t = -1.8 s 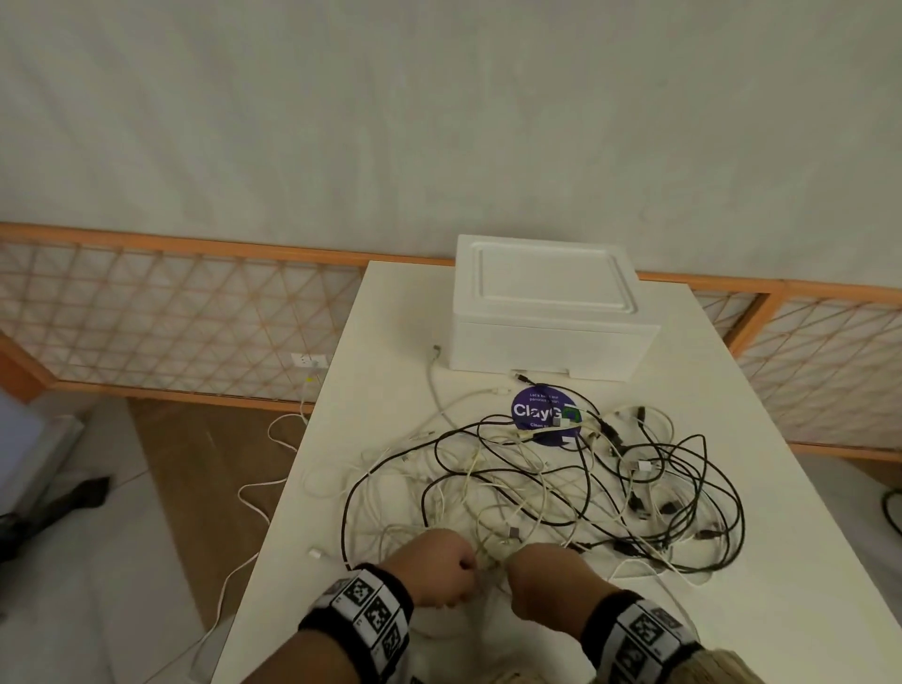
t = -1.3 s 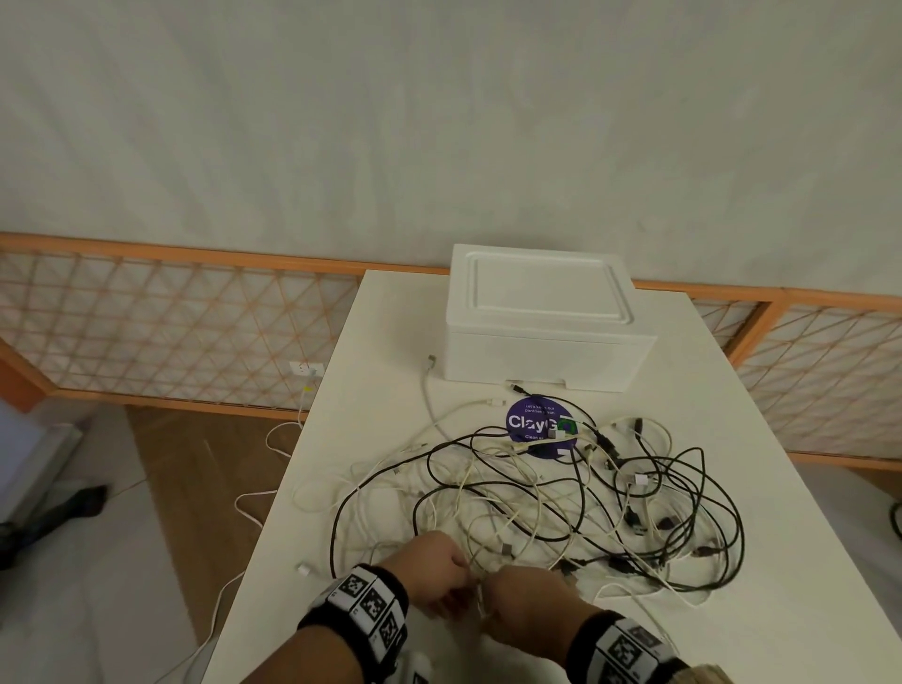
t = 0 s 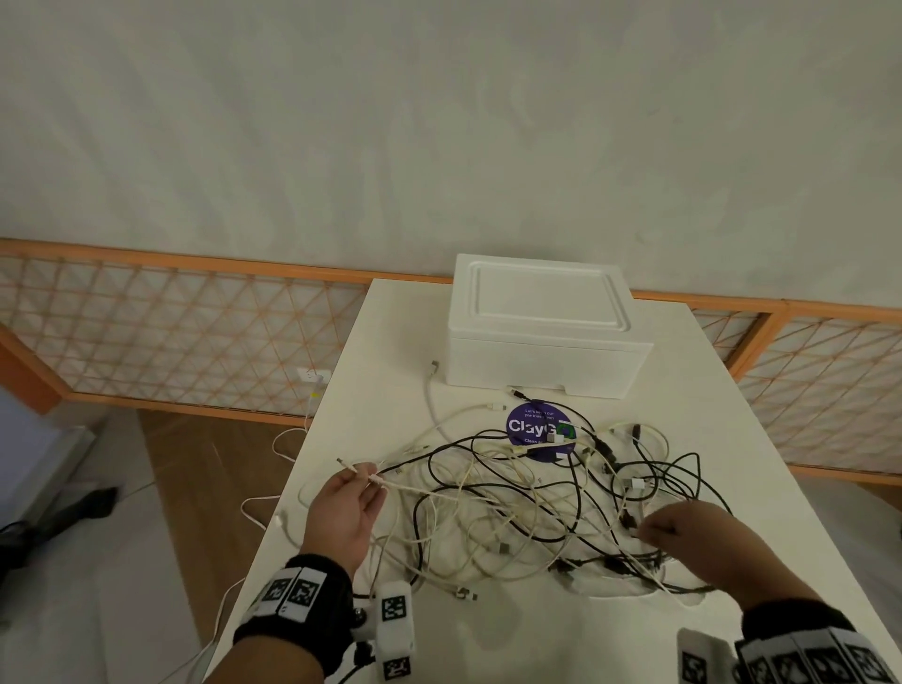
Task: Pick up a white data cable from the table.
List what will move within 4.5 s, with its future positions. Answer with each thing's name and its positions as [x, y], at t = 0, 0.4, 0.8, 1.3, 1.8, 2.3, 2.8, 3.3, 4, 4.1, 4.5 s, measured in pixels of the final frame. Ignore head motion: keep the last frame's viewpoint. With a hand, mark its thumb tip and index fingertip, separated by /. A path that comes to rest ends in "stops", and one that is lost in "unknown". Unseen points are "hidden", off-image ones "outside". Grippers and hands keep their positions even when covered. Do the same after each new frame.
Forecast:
white data cable bunch: [437, 496] [454, 485] [433, 481] [423, 575] [422, 552] [457, 514] [467, 504] [466, 474] [454, 464] [452, 464] [432, 503]
left hand: [370, 469]/[368, 471] [434, 473]/[439, 467] [414, 463]/[424, 477] [354, 511]/[360, 509] [408, 495]/[419, 504] [455, 503]/[463, 500] [465, 500]/[474, 506] [461, 469]/[474, 470] [447, 443]/[467, 455] [444, 440]/[468, 456] [407, 422]/[408, 421]
right hand: [635, 536]/[643, 550] [481, 488]/[473, 462] [452, 491]/[453, 505] [582, 562]/[597, 578] [494, 537]/[496, 539] [492, 522]/[489, 534] [484, 500]/[473, 494] [472, 454]/[469, 463] [454, 456]/[462, 451] [454, 454]/[462, 448] [471, 516]/[471, 528]

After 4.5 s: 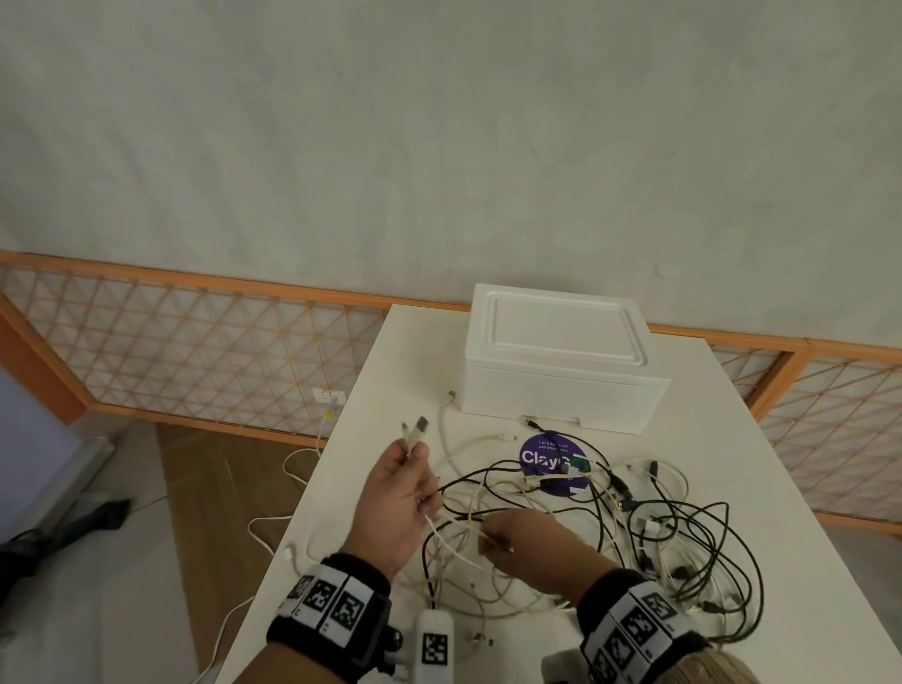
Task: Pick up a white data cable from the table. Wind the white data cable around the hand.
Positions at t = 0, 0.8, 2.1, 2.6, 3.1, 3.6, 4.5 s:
white data cable bunch: [444, 533] [482, 491] [531, 477] [475, 506] [543, 536] [432, 573] [438, 640]
left hand: [422, 449]/[423, 449] [484, 481]/[491, 480] [437, 528]/[448, 528] [487, 465]/[490, 470] [433, 503]/[426, 536] [419, 502]/[429, 520] [353, 557]/[368, 582]
right hand: [483, 549]/[482, 561] [502, 457]/[509, 462] [632, 392]/[618, 382] [477, 476]/[473, 493] [663, 432]/[668, 449] [519, 545]/[525, 497] [645, 648]/[676, 659]

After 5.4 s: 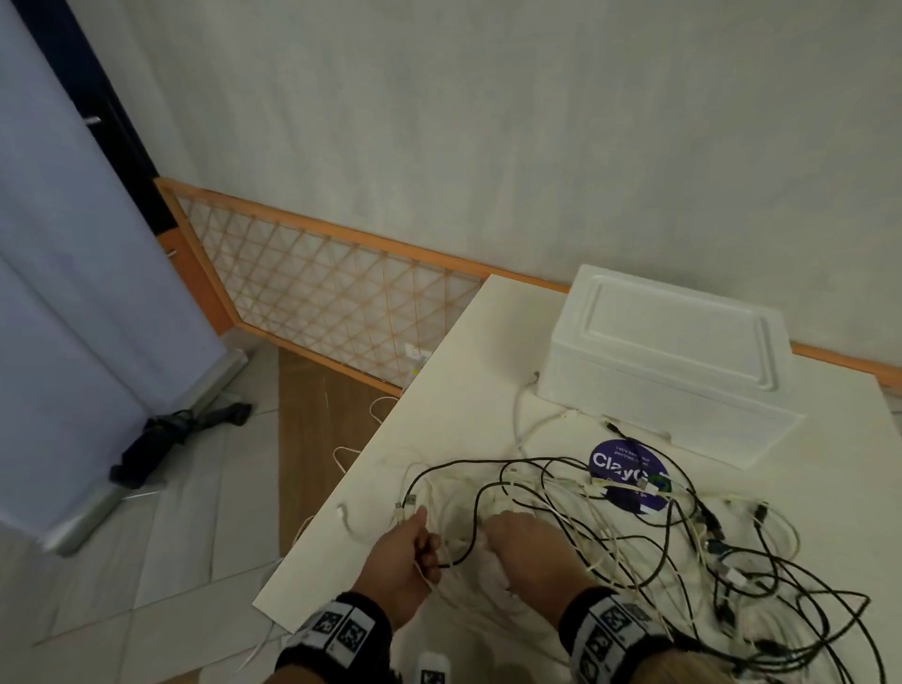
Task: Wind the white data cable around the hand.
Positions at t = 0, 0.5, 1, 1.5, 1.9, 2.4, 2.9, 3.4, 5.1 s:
white data cable bunch: [444, 578] [509, 518] [507, 527] [478, 508] [509, 494] [512, 499] [503, 479] [562, 466] [495, 555]
left hand: [427, 512]/[425, 535] [514, 475]/[536, 479] [506, 471]/[527, 477] [399, 404]/[417, 440] [516, 495]/[526, 486] [540, 493]/[537, 493] [501, 418]/[520, 418] [561, 456]/[563, 464] [462, 455]/[486, 495]
right hand: [491, 542]/[486, 527] [523, 483]/[518, 483] [503, 506]/[506, 503] [539, 517]/[538, 523] [534, 460]/[535, 467] [523, 482]/[514, 478] [553, 514]/[549, 519] [558, 442]/[568, 431] [859, 538]/[842, 499]

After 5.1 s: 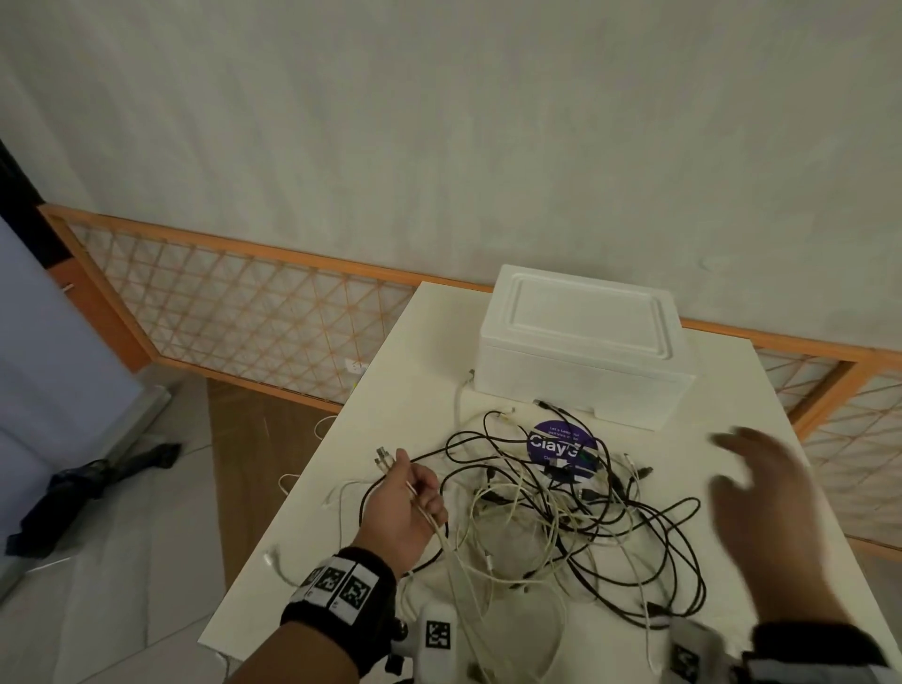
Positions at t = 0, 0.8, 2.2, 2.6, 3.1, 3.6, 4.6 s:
white data cable bunch: [444, 539] [419, 628] [385, 510] [378, 514] [452, 452] [461, 449] [476, 427]
left hand: [404, 450]/[430, 483] [294, 551]/[303, 584] [339, 432]/[320, 449] [301, 427]/[297, 449] [472, 447]/[472, 449] [467, 438]/[469, 426] [447, 376]/[465, 388]
right hand: [728, 462]/[716, 434] [594, 596]/[634, 632] [459, 477]/[464, 481] [498, 425]/[505, 434] [468, 396]/[470, 390] [471, 419]/[466, 427] [519, 391]/[512, 398]

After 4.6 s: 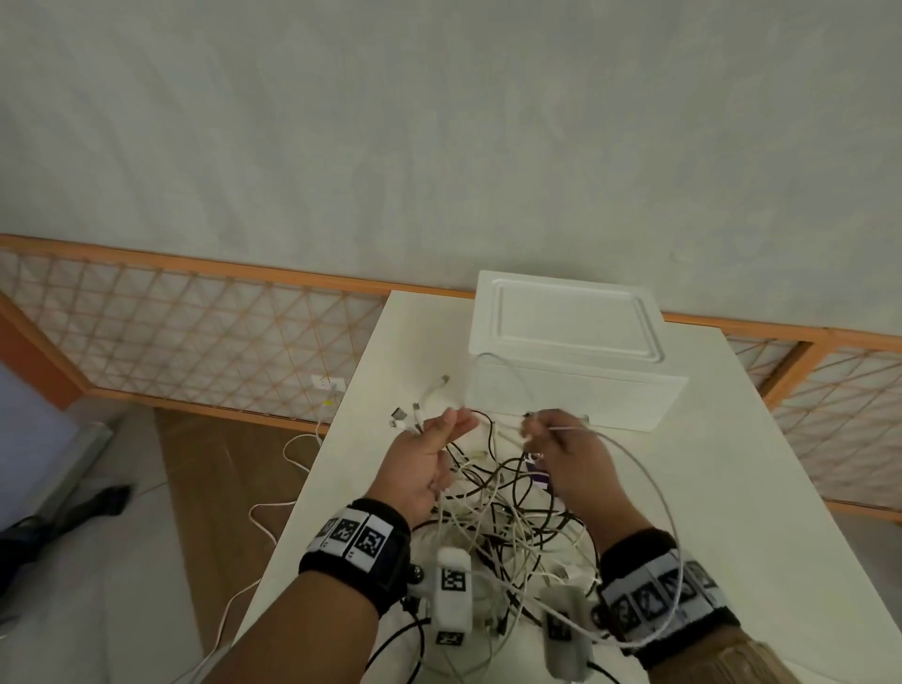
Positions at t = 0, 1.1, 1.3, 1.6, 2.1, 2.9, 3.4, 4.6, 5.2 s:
white data cable bunch: [486, 465] [448, 536] [456, 545] [460, 549] [447, 592] [447, 542] [452, 539] [450, 563] [475, 545]
left hand: [449, 411]/[467, 420] [426, 440]/[416, 471] [455, 455]/[441, 472] [449, 450]/[442, 484] [311, 487]/[317, 518] [430, 495]/[446, 513] [452, 492]/[467, 507] [474, 522]/[475, 544] [390, 471]/[393, 503]
right hand: [528, 421]/[522, 430] [456, 561]/[445, 559] [460, 567]/[451, 565] [455, 569]/[450, 564] [629, 654]/[653, 659] [453, 542]/[430, 450] [452, 545]/[428, 453] [460, 512]/[424, 493] [652, 593]/[620, 573]

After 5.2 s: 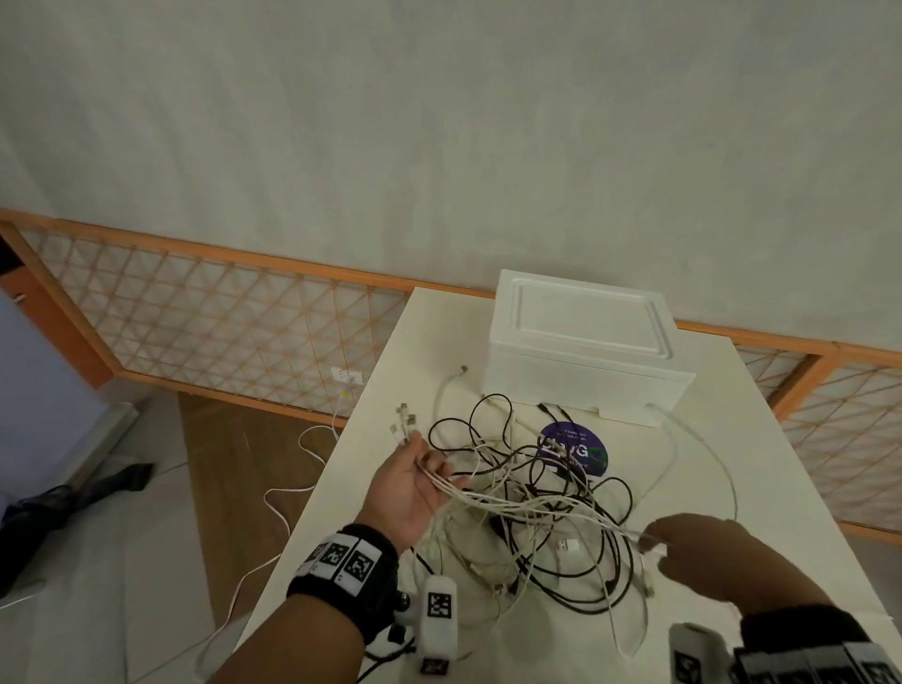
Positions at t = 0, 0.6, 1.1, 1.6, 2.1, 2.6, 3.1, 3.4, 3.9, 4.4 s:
white data cable bunch: [493, 503] [472, 520] [489, 541] [476, 572] [472, 575] [493, 615] [494, 599] [501, 549] [483, 503] [456, 505]
left hand: [418, 434]/[421, 459] [437, 427]/[440, 474] [358, 456]/[366, 492] [402, 486]/[408, 522] [419, 475]/[418, 508] [441, 487]/[434, 517] [432, 481]/[424, 512] [481, 461]/[499, 487] [438, 424]/[437, 453] [357, 402]/[374, 447]
right hand: [653, 555]/[624, 537] [486, 538]/[488, 456] [641, 535]/[688, 581] [565, 519]/[560, 536] [594, 537]/[590, 518] [620, 605]/[640, 614] [692, 549]/[687, 559] [577, 503]/[580, 476] [555, 548]/[558, 551] [576, 523]/[573, 490]

